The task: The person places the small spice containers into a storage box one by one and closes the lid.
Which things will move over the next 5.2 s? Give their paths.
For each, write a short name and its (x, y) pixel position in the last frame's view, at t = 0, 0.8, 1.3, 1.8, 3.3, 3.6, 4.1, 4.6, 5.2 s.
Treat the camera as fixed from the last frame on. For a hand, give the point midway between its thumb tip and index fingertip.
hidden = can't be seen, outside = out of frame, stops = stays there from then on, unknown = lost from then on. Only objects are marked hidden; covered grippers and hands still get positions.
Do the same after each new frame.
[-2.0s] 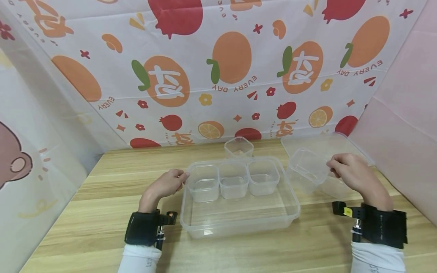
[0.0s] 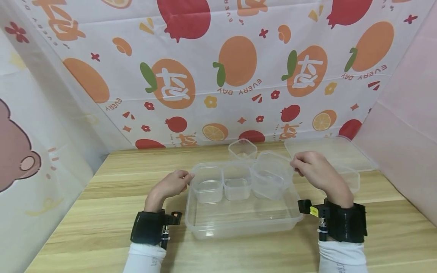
small clear plastic container: (272, 175) (262, 179) (245, 184) (234, 189) (217, 201) (214, 202) (211, 203) (209, 204) (209, 207)
right hand: (283, 167) (270, 170) (253, 173) (242, 177) (227, 189) (226, 190) (220, 192) stops

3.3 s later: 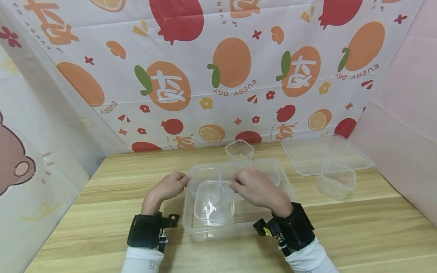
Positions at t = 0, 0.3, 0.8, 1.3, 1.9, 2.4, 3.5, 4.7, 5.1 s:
small clear plastic container: (214, 202) (211, 203) (208, 205) (207, 206) (206, 209) (205, 211) stops
right hand: (224, 190) (222, 190) (217, 193) (215, 196) (216, 196) (214, 198) (214, 206) (234, 184) (240, 180)

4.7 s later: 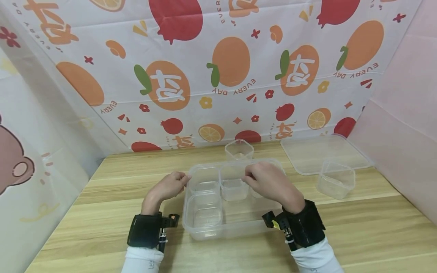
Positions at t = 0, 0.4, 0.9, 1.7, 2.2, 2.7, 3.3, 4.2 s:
right hand: (233, 182) (239, 178) (248, 174) (260, 170) (267, 168) (274, 168) (281, 168) (307, 169)

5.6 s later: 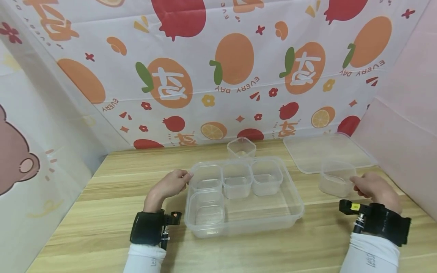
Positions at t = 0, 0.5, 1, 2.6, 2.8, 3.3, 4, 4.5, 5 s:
small clear plastic container: (337, 179) hidden hidden (286, 161) (278, 164) (269, 168) (259, 177) (252, 182) (246, 195)

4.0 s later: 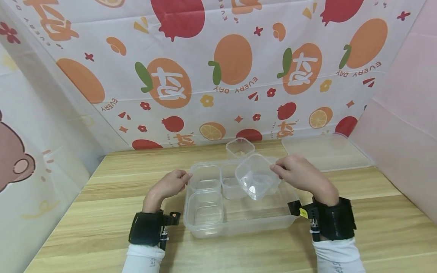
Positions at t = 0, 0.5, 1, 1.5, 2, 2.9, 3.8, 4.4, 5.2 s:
small clear plastic container: (257, 176) (251, 181) (245, 194) (244, 195) (243, 196) (244, 193) (241, 201) (240, 206) (240, 206)
right hand: (260, 174) (255, 178) (246, 184) (245, 186) (245, 187) (247, 183) (244, 192) (246, 199) (244, 195)

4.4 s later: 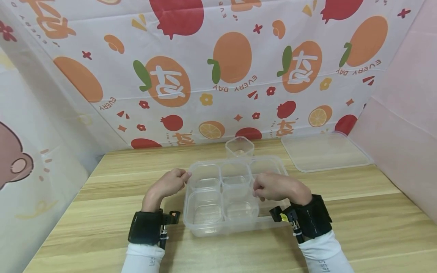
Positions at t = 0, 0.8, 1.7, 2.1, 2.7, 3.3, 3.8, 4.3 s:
right hand: (246, 198) (244, 194) (246, 160) (245, 152) (247, 143) stops

